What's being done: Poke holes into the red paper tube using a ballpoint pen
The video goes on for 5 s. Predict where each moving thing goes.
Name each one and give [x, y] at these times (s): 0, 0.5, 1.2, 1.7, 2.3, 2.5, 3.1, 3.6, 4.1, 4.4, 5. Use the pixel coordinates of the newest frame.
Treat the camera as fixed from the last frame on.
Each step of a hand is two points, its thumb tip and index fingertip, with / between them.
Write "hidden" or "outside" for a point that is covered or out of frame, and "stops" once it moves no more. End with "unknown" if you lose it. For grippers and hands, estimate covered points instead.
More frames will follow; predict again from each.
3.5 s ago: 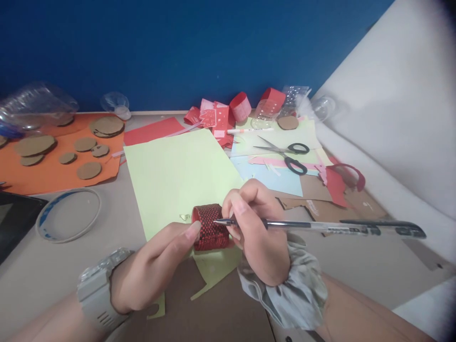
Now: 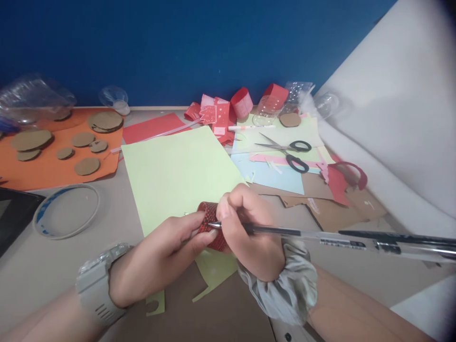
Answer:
black and clear ballpoint pen: [324, 237] [324, 236] [325, 228] [322, 226] [322, 226] [324, 228] [324, 227] [322, 227] [322, 222] stops
right hand: [216, 208]/[233, 227] [215, 208]/[234, 227] [222, 201]/[239, 225] [220, 203]/[231, 226] [218, 203]/[233, 227] [216, 205]/[232, 228] [217, 203]/[233, 229] [217, 203]/[233, 229] [220, 199]/[232, 223] stops

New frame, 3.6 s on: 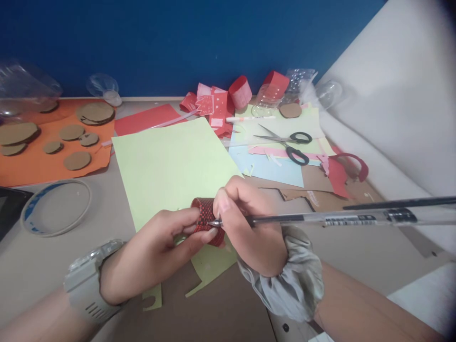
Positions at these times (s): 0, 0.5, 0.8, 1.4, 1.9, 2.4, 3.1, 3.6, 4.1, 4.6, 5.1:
black and clear ballpoint pen: [324, 219] [325, 214] [324, 214] [324, 211] [327, 211] [332, 211] [329, 210] [332, 212] [332, 211] [333, 206] [336, 207]
right hand: [213, 197]/[230, 223] [217, 192]/[229, 217] [215, 197]/[229, 220] [216, 194]/[229, 217] [216, 194]/[230, 218] [216, 197]/[229, 218] [217, 194]/[229, 218] [216, 196]/[228, 217] [218, 194]/[227, 216] stops

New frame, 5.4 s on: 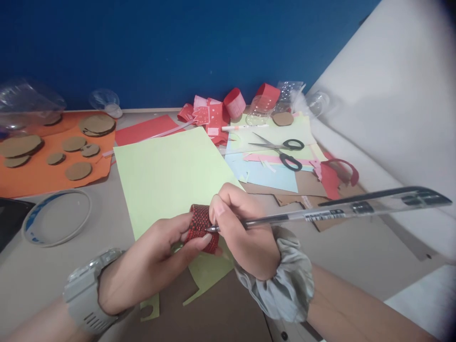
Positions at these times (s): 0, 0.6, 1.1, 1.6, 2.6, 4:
black and clear ballpoint pen: [318, 213] [319, 213] [317, 212] [317, 211] [318, 206] [318, 222]
right hand: [213, 203]/[226, 223] [213, 201]/[225, 224] [211, 201]/[227, 224] [211, 200]/[228, 225] [213, 200]/[228, 224] [214, 198]/[235, 227]

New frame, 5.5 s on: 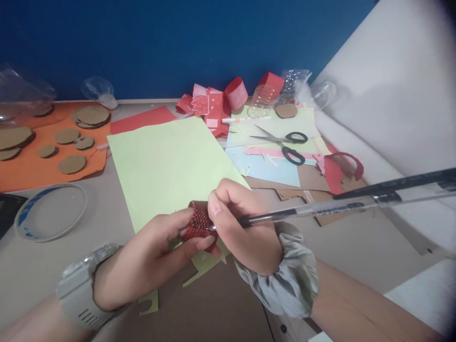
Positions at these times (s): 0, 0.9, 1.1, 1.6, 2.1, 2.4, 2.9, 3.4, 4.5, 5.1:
black and clear ballpoint pen: [326, 207] [324, 198] [325, 211] [326, 208] [331, 209] [331, 208] [329, 204] [327, 202] [321, 191] [320, 197]
left hand: [208, 239]/[214, 248] [210, 232]/[216, 233] [209, 234]/[215, 239] [210, 234]/[212, 243] stops
right hand: [203, 202]/[223, 223] [217, 188]/[233, 216] [216, 192]/[238, 220] [211, 194]/[234, 219] [210, 199]/[229, 222] [211, 195]/[229, 221] [212, 195]/[230, 221] [208, 197]/[227, 220] [210, 196]/[226, 219] [204, 204]/[230, 219]

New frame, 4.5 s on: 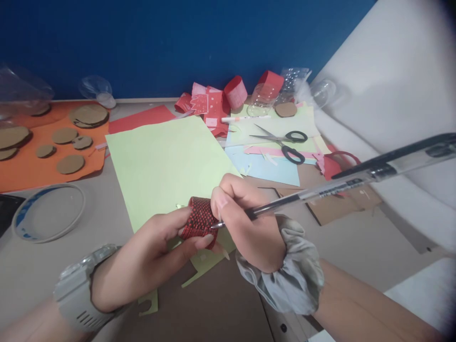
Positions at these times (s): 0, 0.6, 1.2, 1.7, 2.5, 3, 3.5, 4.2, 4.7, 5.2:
right hand: [209, 196]/[226, 219] [204, 204]/[230, 219] [206, 196]/[227, 218] [206, 194]/[226, 217] [208, 192]/[229, 217] [214, 189]/[234, 216] [210, 194]/[227, 217] [210, 195]/[227, 219] [209, 194]/[226, 218] [216, 183]/[234, 215]

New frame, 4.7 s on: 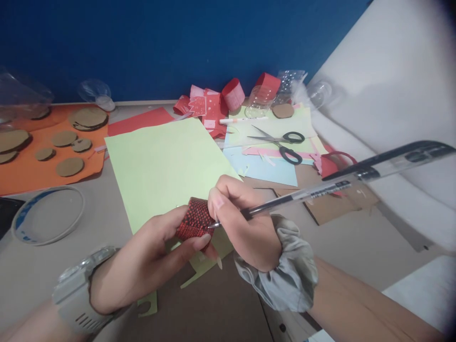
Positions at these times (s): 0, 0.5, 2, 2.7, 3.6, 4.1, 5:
black and clear ballpoint pen: [321, 187] [309, 186] [320, 196] [322, 199] [322, 200] [321, 204] [315, 186]
left hand: [208, 233]/[211, 248] [207, 236]/[204, 250] [204, 239]/[194, 255] [205, 237]/[195, 255] [205, 236]/[196, 253] [205, 236]/[195, 256] [207, 238]/[200, 253]
right hand: [206, 195]/[223, 219] [213, 184]/[231, 215] [208, 199]/[230, 221] [207, 201]/[226, 223] [207, 199]/[228, 221] [207, 198]/[227, 223] [211, 191]/[230, 220]

